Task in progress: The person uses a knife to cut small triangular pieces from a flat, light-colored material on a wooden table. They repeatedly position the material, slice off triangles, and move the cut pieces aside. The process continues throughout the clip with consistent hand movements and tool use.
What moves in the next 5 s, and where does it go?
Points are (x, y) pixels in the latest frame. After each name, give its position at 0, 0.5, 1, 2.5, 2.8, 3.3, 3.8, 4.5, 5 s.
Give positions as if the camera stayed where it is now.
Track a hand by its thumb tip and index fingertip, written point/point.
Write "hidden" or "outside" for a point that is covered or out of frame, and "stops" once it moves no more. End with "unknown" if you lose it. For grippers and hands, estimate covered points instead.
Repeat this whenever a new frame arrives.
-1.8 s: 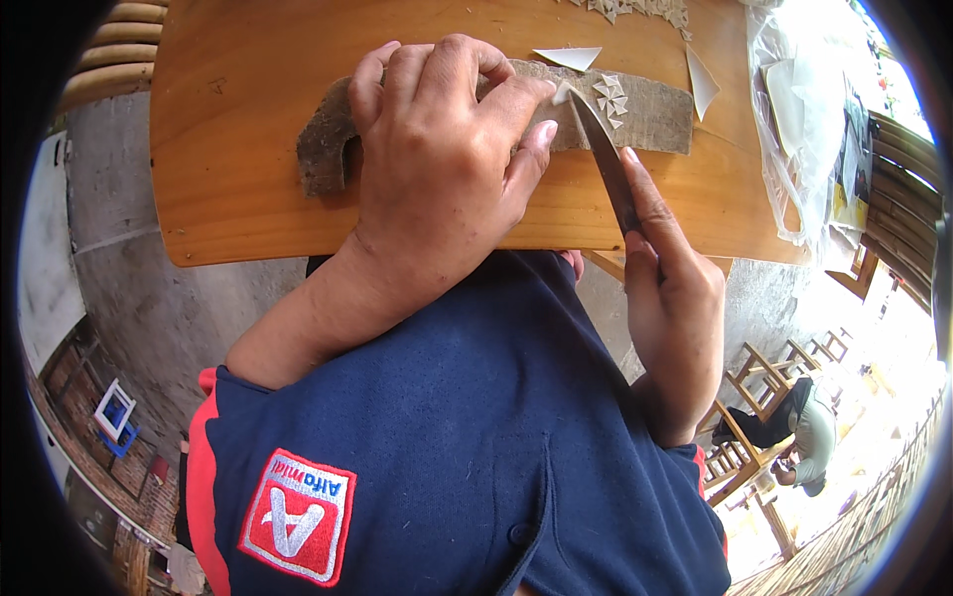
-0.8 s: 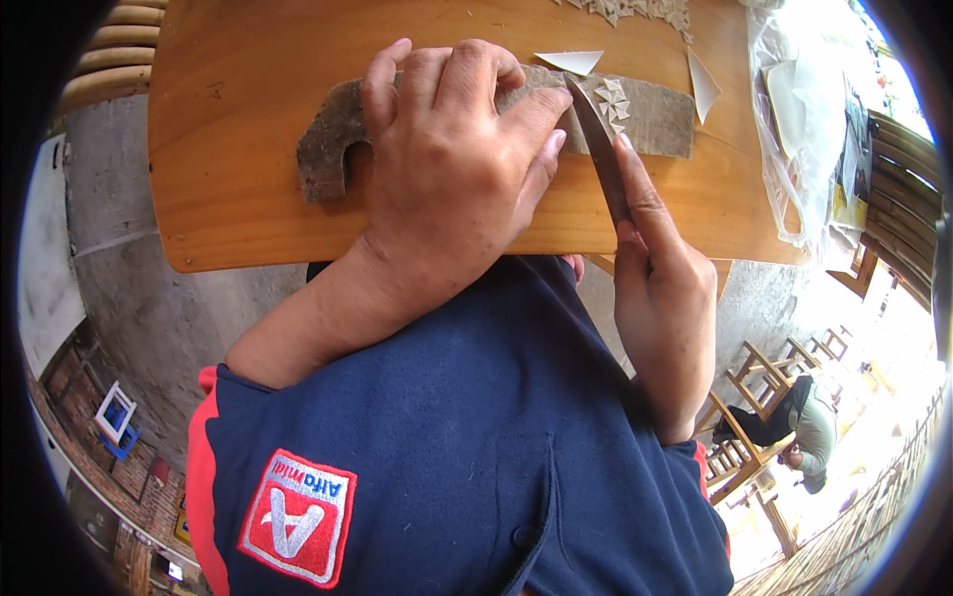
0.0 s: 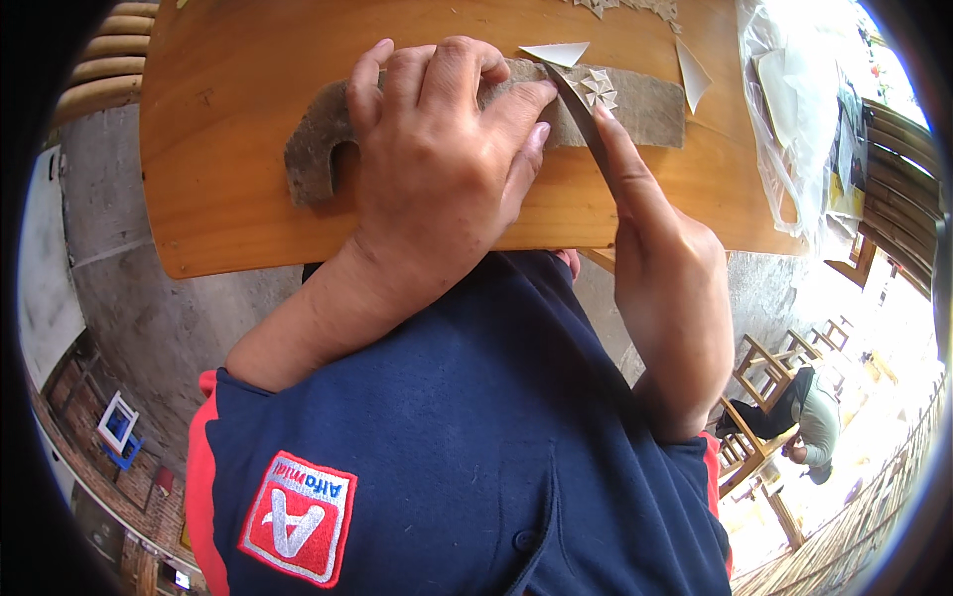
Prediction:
kitchen knife with dark handle: (606, 164) (614, 184) (613, 191) (628, 199) (587, 198) (593, 195) (607, 197) stops
left hand: (522, 128)/(540, 92) (514, 126)/(542, 91) (514, 121)/(533, 87) (506, 133)/(537, 102) (533, 83)/(549, 56) (533, 76)/(523, 57) (529, 46)/(527, 45) (512, 64)/(538, 64) (529, 75)/(537, 65)
right hand: (634, 218)/(598, 116) (626, 233)/(620, 132) (638, 246)/(616, 153) (651, 243)/(629, 156) (608, 248)/(594, 150) (609, 246)/(603, 150) (615, 240)/(612, 157) (620, 233)/(613, 153) (624, 239)/(612, 154)

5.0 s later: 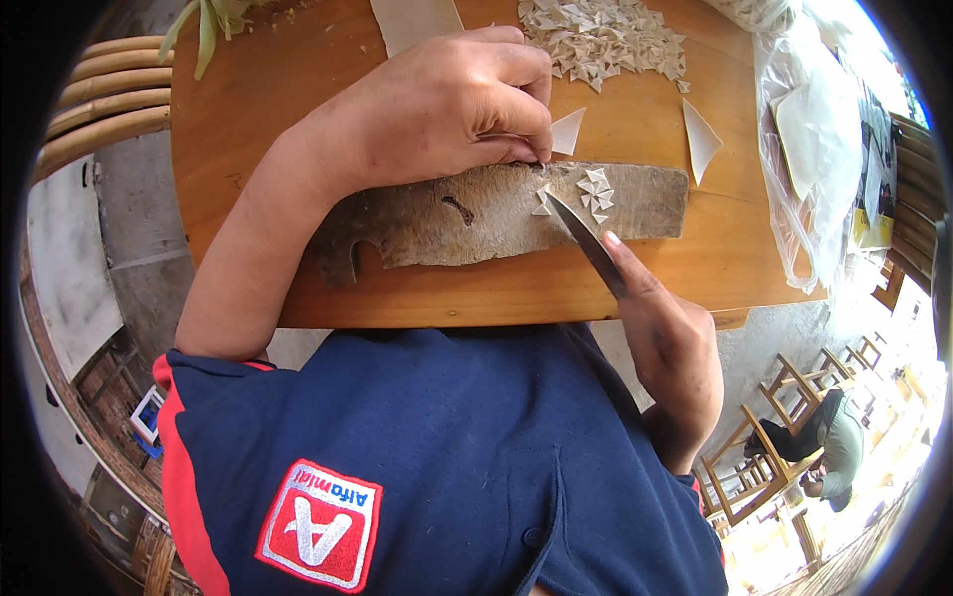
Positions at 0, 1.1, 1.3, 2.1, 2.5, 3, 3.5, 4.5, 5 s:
kitchen knife with dark handle: (608, 268) (631, 271) (609, 276) (582, 269) (584, 278) (662, 252) (689, 141) (704, 104) (707, 205)
large pale triangular piece: (566, 133) (566, 133) (566, 133) (566, 133) (566, 133) (566, 133) (566, 133) (566, 133) (567, 110)
small pale piece: (543, 194) (540, 201) (541, 202) (535, 209) (536, 210) (564, 204) hidden hidden hidden
bunch of tiny cut triangles: (596, 192) (596, 192) (596, 192) (596, 192) (596, 192) (604, 178) (604, 105) (603, 60) hidden
left hand: (527, 158)/(533, 150) (516, 217)/(533, 204) (508, 228)/(529, 201) (515, 242)/(528, 212) (510, 239)/(534, 207) (524, 228)/(550, 166) (503, 209)/(522, 142) (528, 262)/(509, 165) (565, 116)/(536, 102)
right hand: (624, 306)/(609, 234) (639, 305)/(640, 231) (620, 323)/(622, 243) (597, 332)/(590, 242) (593, 326)/(595, 241) (679, 275)/(672, 256) (716, 169)/(719, 167) (726, 126)/(725, 127) (719, 227)/(721, 230)

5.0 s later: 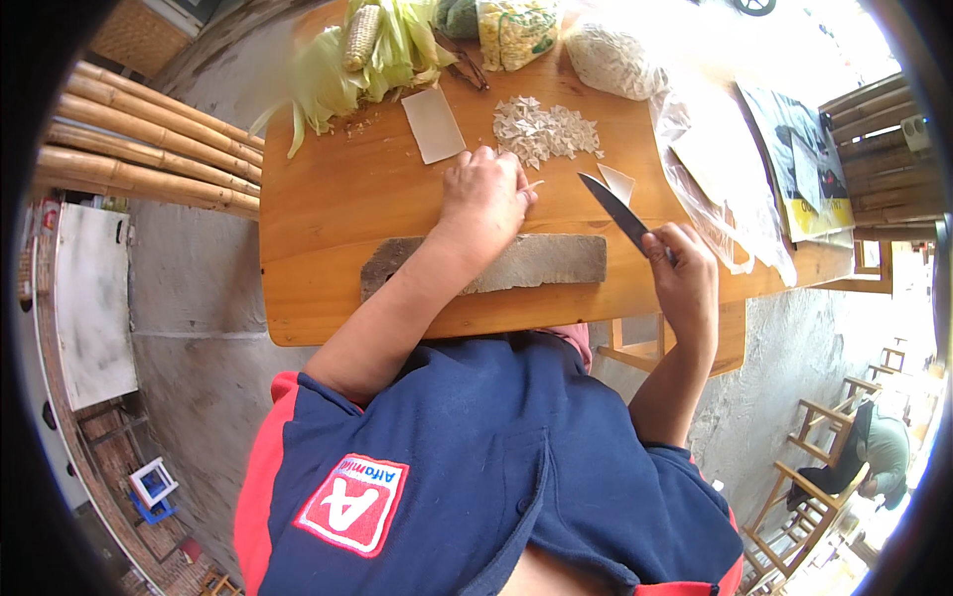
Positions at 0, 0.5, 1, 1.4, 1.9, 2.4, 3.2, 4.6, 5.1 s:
kitchen knife with dark handle: (634, 228) (540, 282) (580, 259) (583, 256) (559, 260) (555, 257) (557, 260) (565, 281) (566, 280)
large pale triangular piece: (530, 188) (479, 223) (509, 241) (506, 243) (510, 242) (509, 236) stops
left hand: (530, 193)/(511, 187) (476, 229)/(467, 214) (511, 252)/(505, 233) (502, 277)/(512, 255) (508, 294)/(519, 258) (508, 292)/(517, 263) (505, 292)/(512, 262) stops
right hand: (646, 239)/(651, 244) (545, 278)/(538, 294) (584, 253)/(573, 272) (588, 274)/(588, 254) (574, 279)/(567, 259) (584, 279)/(560, 254) (584, 290)/(567, 266) (577, 304)/(575, 288) (585, 302)/(576, 287)

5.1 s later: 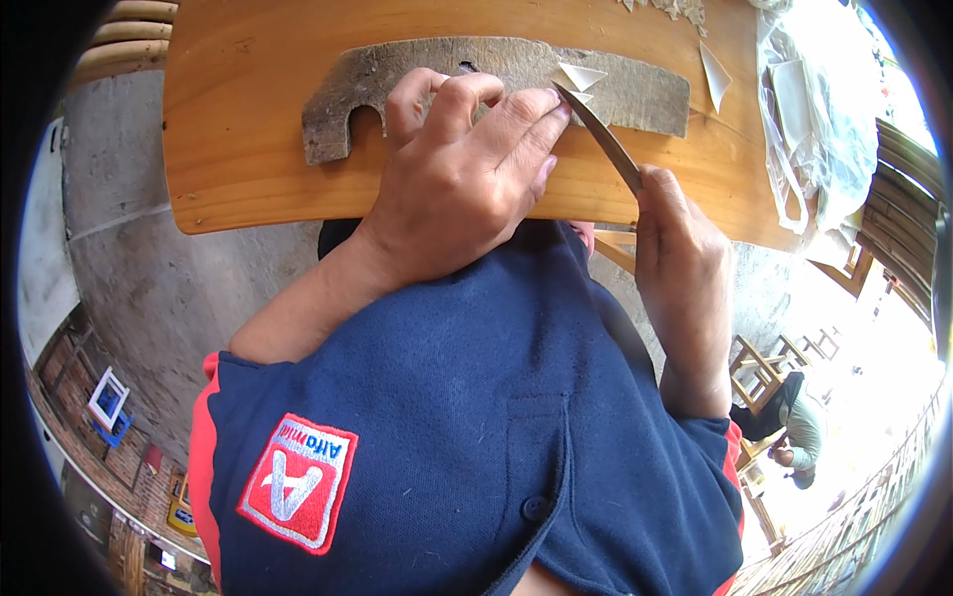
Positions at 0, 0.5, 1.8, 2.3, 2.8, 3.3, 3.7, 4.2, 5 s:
kitchen knife with dark handle: (625, 165) (614, 156) (637, 178) (649, 176) (651, 156) (651, 178) (628, 166) (657, 151) (612, 165)
left hand: (535, 156)/(554, 115) (535, 158)/(551, 119) (524, 156)/(549, 122) (521, 169)/(558, 119) (522, 172)/(553, 136) (512, 167)/(536, 116) (511, 155)/(535, 109) (511, 144)/(542, 106) (508, 156)/(543, 109)
right hand: (645, 203)/(638, 179) (625, 210)/(631, 176) (647, 205)/(646, 187) (656, 204)/(656, 191) (674, 186)/(669, 166) (666, 208)/(664, 188) (649, 200)/(649, 183) (674, 182)/(663, 148) (631, 198)/(622, 169)

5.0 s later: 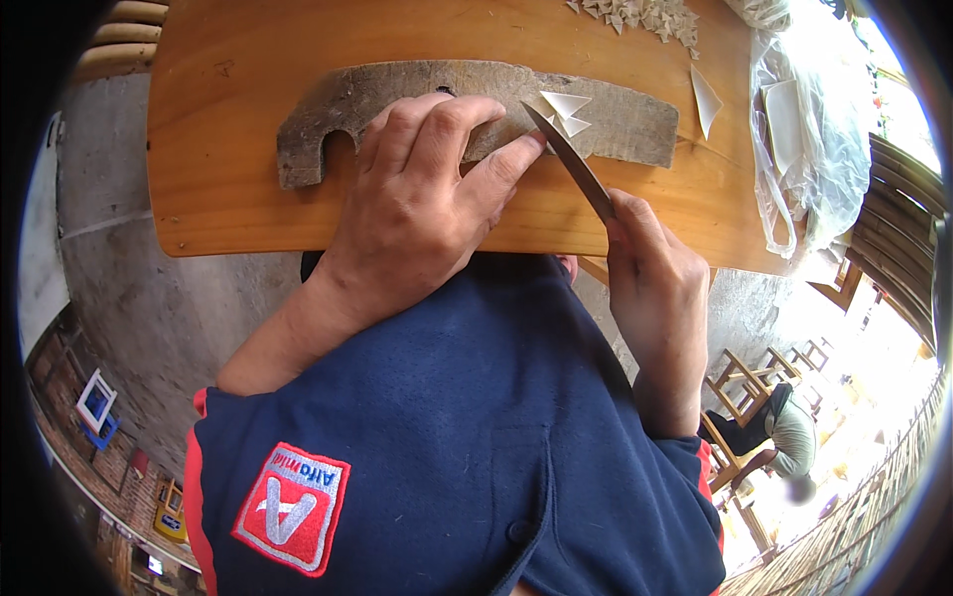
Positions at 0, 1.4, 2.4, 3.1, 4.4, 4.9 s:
kitchen knife with dark handle: (596, 194) (603, 219) (592, 200) (608, 220) (627, 194) (643, 212)
left hand: (491, 185)/(527, 139) (497, 194)/(518, 144) (495, 187)/(518, 145) (513, 179)/(545, 123) (503, 178)/(536, 137) (511, 169)/(539, 125)
right hand: (614, 227)/(606, 198) (614, 259)/(614, 234) (603, 249)/(605, 210) (625, 260)/(621, 240) (653, 223)/(638, 196) (656, 237)/(652, 216)

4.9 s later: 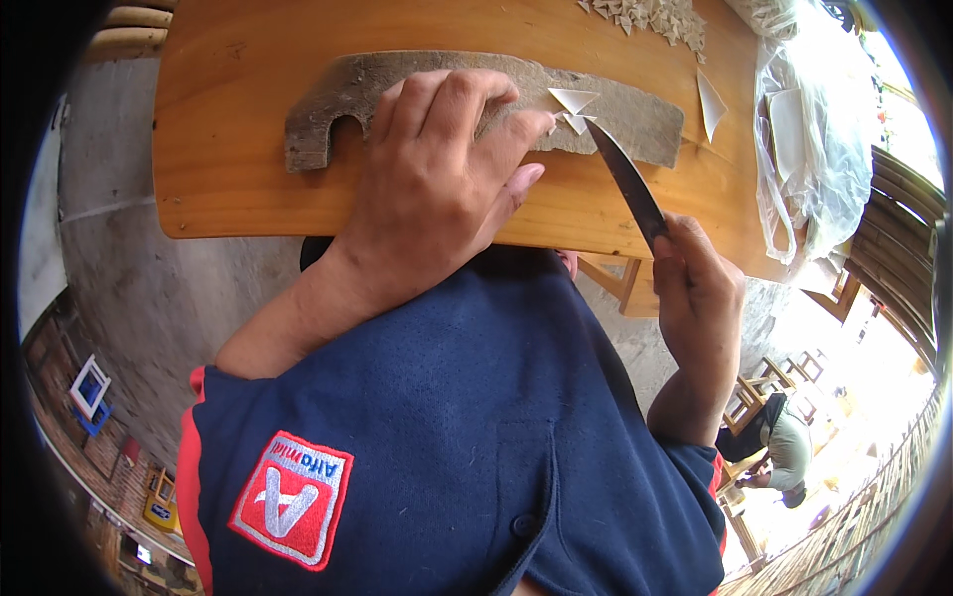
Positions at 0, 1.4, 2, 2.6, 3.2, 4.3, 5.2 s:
kitchen knife with dark handle: (646, 212) (599, 220) (598, 230) (659, 207) (653, 216) (661, 192) (677, 204)
left hand: (517, 164)/(546, 120) (529, 145)/(572, 116) (534, 141)/(569, 112) (529, 145)/(567, 119) (529, 152)/(572, 122) (524, 150)/(566, 129) (574, 175)/(596, 129)
right hand: (658, 237)/(654, 216) (601, 266)/(607, 240) (596, 275)/(603, 259) (665, 238)/(665, 226) (661, 246)/(662, 230) (686, 218)/(678, 195) (684, 226)/(682, 209)

